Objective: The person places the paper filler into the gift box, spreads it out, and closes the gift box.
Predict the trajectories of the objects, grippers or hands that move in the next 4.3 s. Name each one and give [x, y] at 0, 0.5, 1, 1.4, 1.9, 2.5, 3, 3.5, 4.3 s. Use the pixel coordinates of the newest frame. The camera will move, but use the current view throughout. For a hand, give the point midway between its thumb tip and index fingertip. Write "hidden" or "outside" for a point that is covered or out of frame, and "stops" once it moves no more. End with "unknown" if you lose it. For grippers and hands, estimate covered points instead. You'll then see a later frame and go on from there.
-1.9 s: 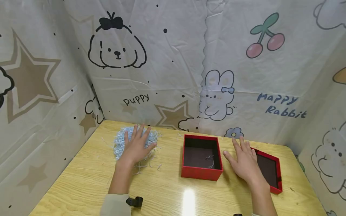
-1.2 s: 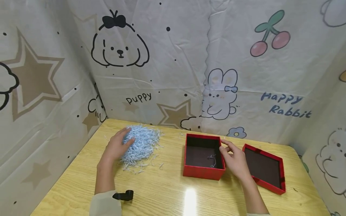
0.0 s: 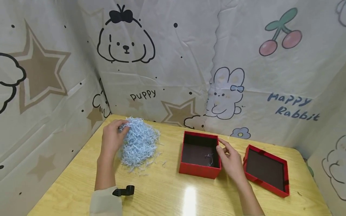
large clump of light blue shredded paper: [139, 139] [139, 137] [135, 123] [137, 120] [145, 115] [164, 111] [189, 112] [208, 126] [200, 147]
left hand: [130, 125] [131, 122] [128, 110] [130, 104] [137, 95] [159, 89] [188, 88] [209, 102] [204, 129]

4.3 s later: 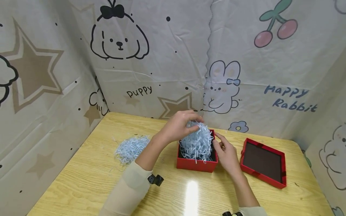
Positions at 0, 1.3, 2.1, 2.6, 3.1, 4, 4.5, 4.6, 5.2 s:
large clump of light blue shredded paper: [196, 142] [202, 149] [197, 148] stops
small clump of light blue shredded paper: [132, 149] [132, 149] [132, 149] [132, 149] [132, 149] [134, 148] [132, 138] [132, 135] [140, 124]
left hand: [200, 124] [209, 149] [183, 132] [147, 131] [143, 138] [142, 137] [139, 126] [139, 124] [152, 110]

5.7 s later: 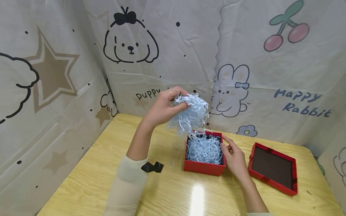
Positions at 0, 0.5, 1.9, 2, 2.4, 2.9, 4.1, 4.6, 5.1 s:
small clump of light blue shredded paper: [190, 113] [217, 117] [217, 153] [217, 153] [215, 151] hidden hidden hidden hidden
left hand: [188, 103] [212, 108] [215, 150] [215, 152] [215, 148] [199, 137] [150, 136] [150, 141] [156, 139]

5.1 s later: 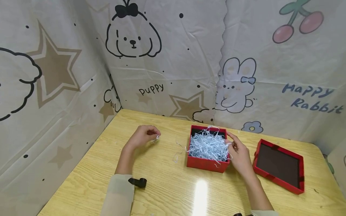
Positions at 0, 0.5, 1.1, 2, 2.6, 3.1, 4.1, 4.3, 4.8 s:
tuft of light blue paper strands: [157, 137] [178, 132] [207, 137] hidden hidden hidden hidden hidden hidden
stray light blue paper strands: [177, 157] [177, 157] [177, 157] [177, 157] hidden hidden [179, 137] [182, 132] [196, 121]
left hand: [159, 135] [179, 131] [206, 135] [192, 130] [182, 142] [178, 149] [178, 138] [180, 133] [193, 123]

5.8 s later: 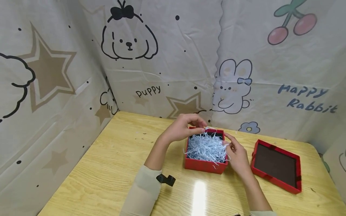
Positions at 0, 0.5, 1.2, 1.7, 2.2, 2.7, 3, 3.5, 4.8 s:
left hand: [204, 128] [212, 139] [216, 151] [215, 152] [216, 149] [204, 129] [207, 130] [212, 137] [194, 136]

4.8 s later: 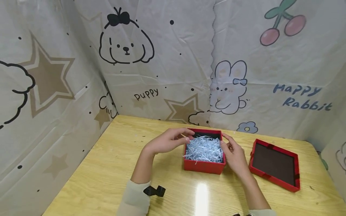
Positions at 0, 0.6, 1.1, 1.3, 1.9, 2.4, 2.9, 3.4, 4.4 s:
left hand: [191, 137] [197, 145] [206, 147] [211, 147] [214, 143] [212, 141] [198, 131] [187, 124] [259, 153]
right hand: [219, 136] [219, 136] [219, 136] [219, 136] [218, 136] [218, 136] [218, 136] [221, 136] [291, 146]

